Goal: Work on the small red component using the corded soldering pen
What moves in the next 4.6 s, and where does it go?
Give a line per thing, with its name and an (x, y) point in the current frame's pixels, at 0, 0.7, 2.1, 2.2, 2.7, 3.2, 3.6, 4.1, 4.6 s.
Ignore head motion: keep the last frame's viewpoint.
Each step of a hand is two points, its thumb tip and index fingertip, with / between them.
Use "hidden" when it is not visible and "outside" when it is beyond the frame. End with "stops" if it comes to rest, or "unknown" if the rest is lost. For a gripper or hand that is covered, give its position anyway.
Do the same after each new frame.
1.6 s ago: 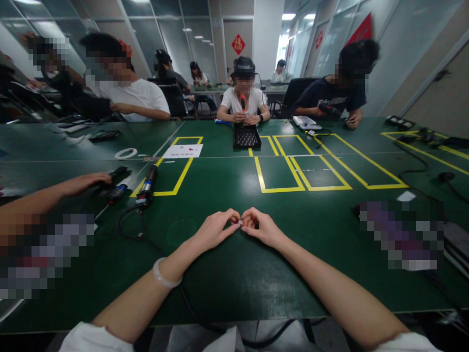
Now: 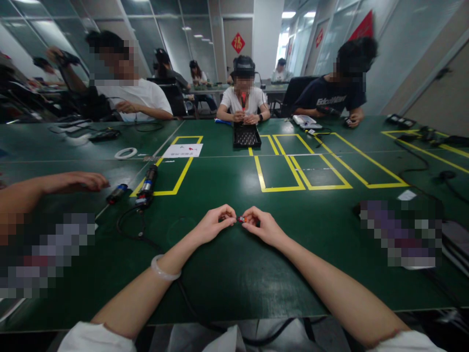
black corded soldering pen: (148, 183) (148, 183) (148, 183) (148, 183) (148, 183) (157, 183) (204, 187) (246, 204) (245, 204)
left hand: (236, 220)/(235, 220) (236, 222)/(235, 222) (230, 215)/(229, 215) (216, 204)/(215, 201) (156, 196)/(141, 194) (167, 199)/(154, 194) (206, 207)/(200, 194) (238, 229)/(241, 207) (240, 230)/(242, 207)

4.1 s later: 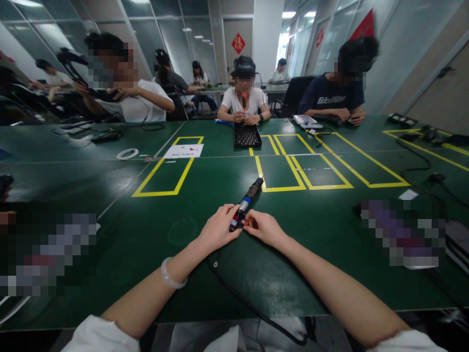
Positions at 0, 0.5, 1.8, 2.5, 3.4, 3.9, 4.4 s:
black corded soldering pen: (246, 203) (245, 203) (170, 180) (153, 181) stops
left hand: (239, 229)/(242, 207) (241, 230)/(243, 206) (173, 194)/(163, 186) (155, 192)/(148, 194) (241, 228)/(243, 219) (241, 225)/(243, 220) (242, 224)/(242, 221)

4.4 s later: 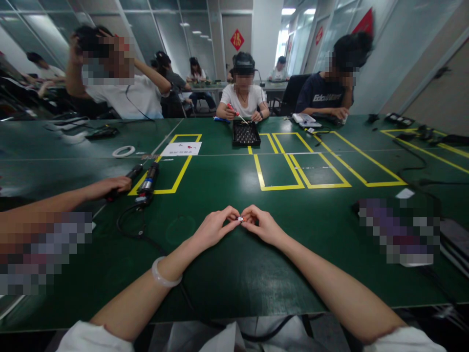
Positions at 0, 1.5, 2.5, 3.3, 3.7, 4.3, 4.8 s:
black corded soldering pen: (148, 182) (148, 182) (150, 182) (221, 190) (246, 200) stops
left hand: (240, 223)/(241, 220) (226, 209)/(227, 215) (158, 199)/(146, 191) (218, 214)/(215, 197) (237, 225)/(238, 206) (237, 225)/(239, 206) (241, 224)/(239, 203)

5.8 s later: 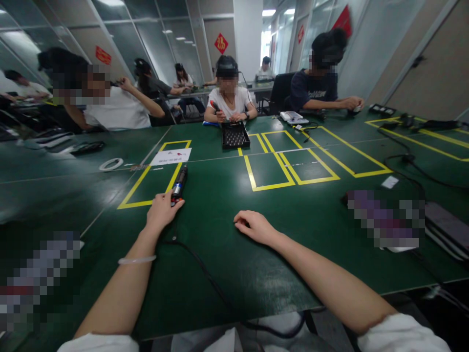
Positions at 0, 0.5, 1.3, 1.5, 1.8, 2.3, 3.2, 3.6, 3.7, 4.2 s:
black corded soldering pen: (178, 186) (132, 194) (128, 196) (128, 196) (128, 196) (128, 196) (128, 196) (132, 194) (133, 194) (159, 193)
left hand: (183, 200)/(173, 191) (144, 208)/(126, 203) (209, 210)/(213, 207) (227, 226)/(233, 212) (231, 233)/(236, 211) (231, 228)/(237, 213) (188, 201)/(189, 195) (144, 209)/(126, 207) (145, 210)/(128, 207) (168, 211)/(159, 203)

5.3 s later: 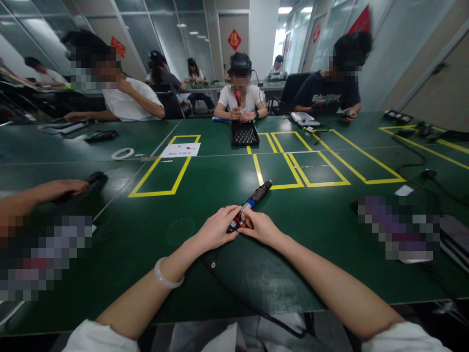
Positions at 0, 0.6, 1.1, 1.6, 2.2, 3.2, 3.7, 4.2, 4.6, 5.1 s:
black corded soldering pen: (249, 204) (249, 204) (250, 203) (207, 183) (156, 182) stops
left hand: (238, 232)/(244, 209) (242, 231)/(243, 208) (242, 226)/(244, 206) (204, 200)/(200, 186) (161, 196)/(153, 189) (196, 195)/(197, 194) (239, 225)/(243, 217) (238, 224)/(240, 217) (241, 224)/(242, 218) (226, 208)/(230, 211)
right hand: (240, 231)/(244, 224) (246, 226)/(242, 226) (245, 223)/(245, 221) (246, 223)/(245, 222) (245, 225)/(245, 224) (245, 225)/(244, 226) (241, 229)/(238, 225) (242, 227)/(241, 221) stops

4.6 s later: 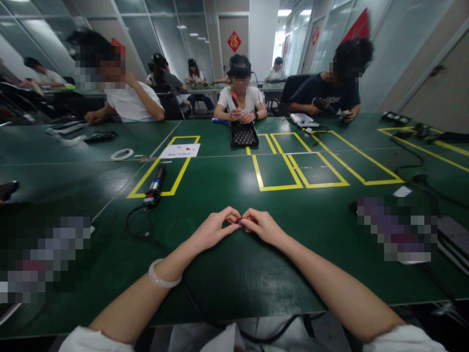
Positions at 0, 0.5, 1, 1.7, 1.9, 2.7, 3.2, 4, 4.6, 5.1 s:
black corded soldering pen: (155, 184) (155, 184) (172, 185) (189, 186) (219, 191) (250, 205) (251, 203) (174, 181) (157, 183) (158, 182)
left hand: (240, 225)/(241, 219) (225, 209)/(230, 212) unknown

